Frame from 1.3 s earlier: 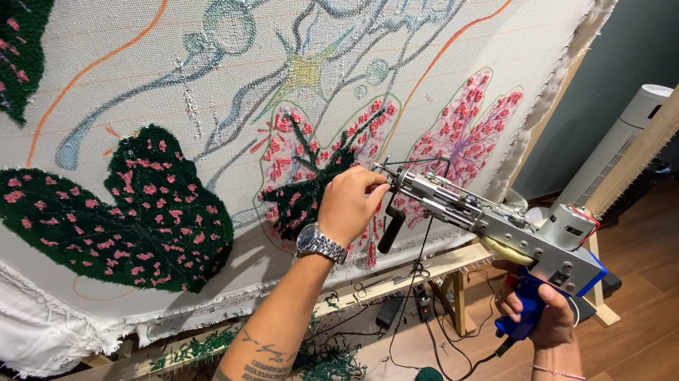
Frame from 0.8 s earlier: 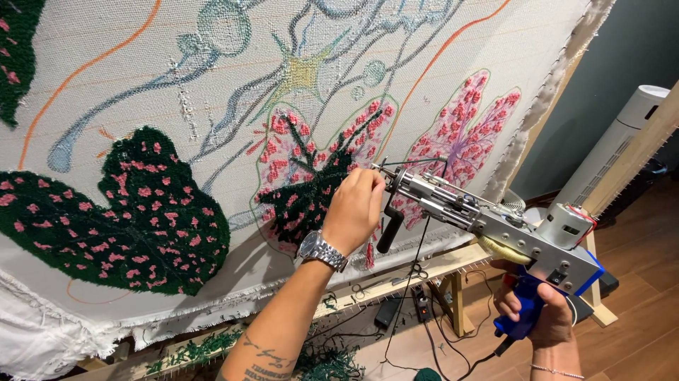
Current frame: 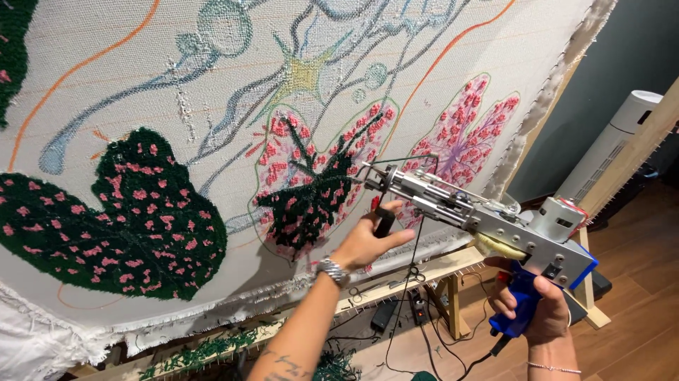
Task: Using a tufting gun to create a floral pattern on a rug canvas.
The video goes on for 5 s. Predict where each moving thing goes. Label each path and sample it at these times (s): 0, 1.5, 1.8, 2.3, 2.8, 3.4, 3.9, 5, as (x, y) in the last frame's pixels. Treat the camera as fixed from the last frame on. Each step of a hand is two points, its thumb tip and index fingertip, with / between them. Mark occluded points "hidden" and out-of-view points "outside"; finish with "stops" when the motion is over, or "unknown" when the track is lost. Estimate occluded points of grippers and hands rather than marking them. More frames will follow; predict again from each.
silver and blue tufting gun: (501, 230) (472, 219) (454, 212) (421, 205) (429, 203) (437, 194) (485, 214) (476, 219)
left hand: (409, 236)/(397, 203) (409, 225)/(400, 226) (389, 216)/(389, 215) (375, 195)/(371, 198) (377, 190)/(373, 189) (373, 191)/(378, 179) (411, 213)/(419, 213) (408, 227)/(413, 226)
right hand: (543, 283)/(497, 260) (503, 261)/(476, 263) (480, 256)/(458, 261) (428, 248)/(419, 243) (440, 243)/(434, 246) (446, 237)/(439, 238) (510, 267)/(499, 258) (505, 266)/(497, 262)

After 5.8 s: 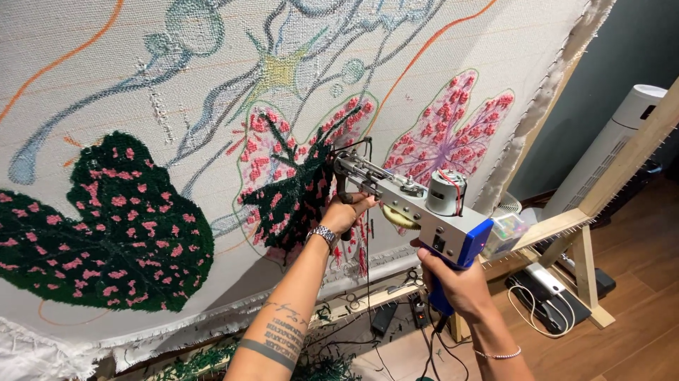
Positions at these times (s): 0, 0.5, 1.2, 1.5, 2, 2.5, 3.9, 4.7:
silver and blue tufting gun: (414, 206) (421, 202) (424, 201) (421, 197) (422, 196) (453, 206) (469, 225) (417, 204)
left hand: (374, 201)/(374, 200) (379, 198)/(378, 194) (379, 193)/(378, 188) (377, 188)/(376, 183) (379, 188)/(374, 185) (379, 204)/(385, 191) (397, 244)/(400, 246) (378, 204)/(373, 200)
right hand: (422, 253)/(422, 251) (431, 246)/(432, 247) (434, 245)/(428, 241) (432, 242)/(432, 242) (432, 245)/(434, 245) (462, 257)/(452, 242) (495, 276)/(489, 277) (427, 252)/(421, 246)

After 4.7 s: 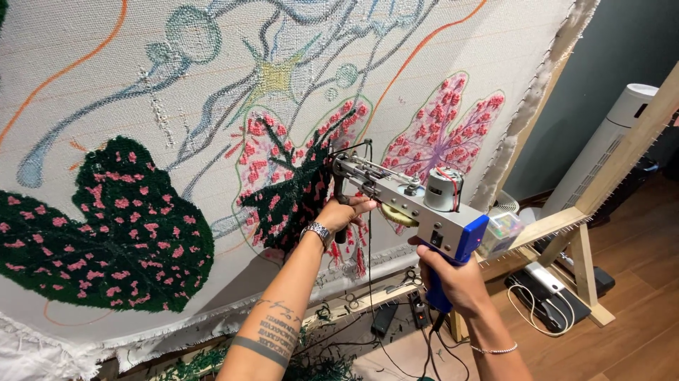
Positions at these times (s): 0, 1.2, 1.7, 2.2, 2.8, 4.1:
silver and blue tufting gun: (412, 203) (420, 190) (470, 215) (483, 218) (460, 216) (416, 195)
left hand: (374, 204)/(370, 201) (379, 188)/(376, 186) (399, 215)/(406, 214) (409, 232)/(404, 236) (398, 238)/(396, 240) (369, 196)/(373, 195)
right hand: (420, 249)/(414, 244) (432, 233)/(428, 232) (494, 266)/(485, 255) (512, 269)/(498, 257) (488, 262)/(479, 265) (425, 239)/(419, 241)

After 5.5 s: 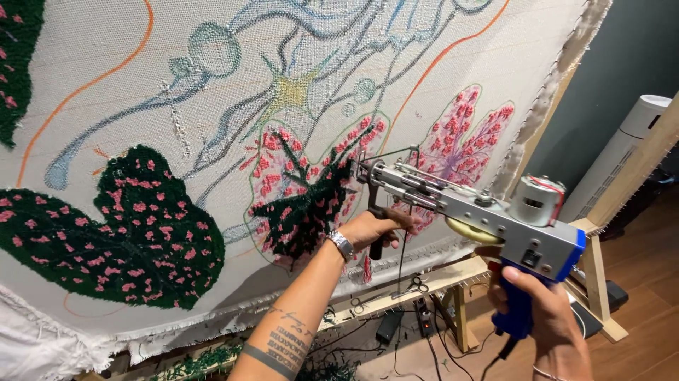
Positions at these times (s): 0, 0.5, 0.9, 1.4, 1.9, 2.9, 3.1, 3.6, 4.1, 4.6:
silver and blue tufting gun: (483, 218) (511, 230) (508, 233) (508, 235) (512, 236) (491, 241) (487, 239) (490, 245) stops
left hand: (406, 225)/(418, 220) (403, 213)/(413, 211) (339, 173)/(351, 181) (354, 195)/(341, 201) (358, 196)/(351, 200) (403, 239)/(401, 219) (405, 235)/(404, 240) (400, 237)/(395, 248) (399, 254)/(401, 250) (401, 250)/(408, 242)
right hand: (508, 271)/(493, 257) (535, 288)/(521, 259) (530, 293)/(516, 271) (529, 297)/(515, 281) (534, 298)/(513, 276) (528, 298)/(502, 276) (516, 294)/(488, 276) (505, 301)/(484, 289) (514, 302)/(487, 286) (516, 303)/(495, 291)

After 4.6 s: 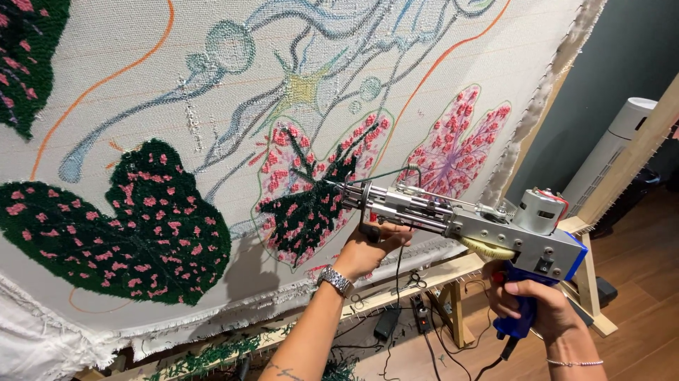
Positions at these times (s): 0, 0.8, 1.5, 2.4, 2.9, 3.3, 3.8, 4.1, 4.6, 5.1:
silver and blue tufting gun: (492, 235) (493, 236) (499, 238) (525, 242) (533, 246) (533, 247) (540, 247) (527, 243) (521, 228) (514, 221)
left hand: (405, 238)/(411, 231) (406, 240)/(411, 236) (420, 241)/(414, 235) (363, 184)/(367, 178) (370, 188)/(371, 175) (358, 184)/(366, 183) (354, 195)/(369, 201) (420, 254)/(424, 217) (419, 252)/(418, 254) (406, 238)/(419, 218)
right hand: (513, 287)/(492, 278) (517, 289)/(495, 282) (522, 289)/(500, 280) (544, 298)/(522, 276) (549, 303)/(530, 277) (547, 304)/(521, 282) (556, 302)/(535, 286) (556, 301)/(529, 273) (552, 284)/(527, 270) (547, 279)/(514, 250)

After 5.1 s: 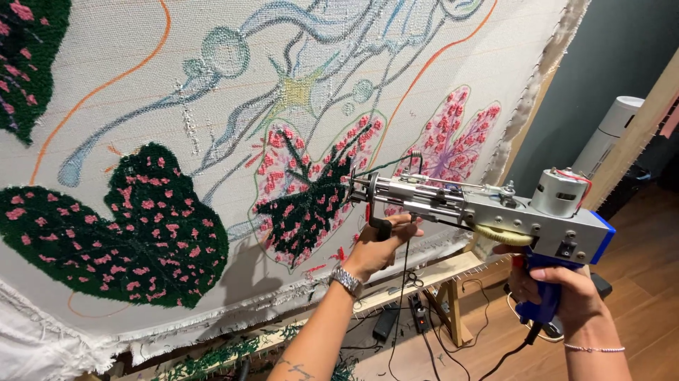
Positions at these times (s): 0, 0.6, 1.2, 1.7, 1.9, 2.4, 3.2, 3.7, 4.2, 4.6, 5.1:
silver and blue tufting gun: (506, 219) (470, 227) (465, 225) (445, 210) (431, 205) (420, 197) (423, 190) (440, 193) (490, 207) (484, 209) (463, 215)
left hand: (401, 239)/(414, 219) (395, 228)/(393, 236) (389, 223)/(389, 237) (378, 214)/(377, 227) (367, 206)/(372, 211) (361, 194)/(360, 205) (362, 185)/(356, 200) (373, 187)/(376, 188) (404, 211)/(418, 207) (407, 214)/(418, 212) (397, 228)/(407, 226)
right hand: (540, 276)/(507, 248) (492, 276)/(488, 267) (483, 271)/(473, 261) (464, 257)/(465, 251) (446, 249)/(445, 246) (433, 240)/(428, 237) (437, 236)/(431, 227) (451, 239)/(444, 221) (514, 263)/(502, 251) (510, 264)/(496, 250) (489, 263)/(487, 260)

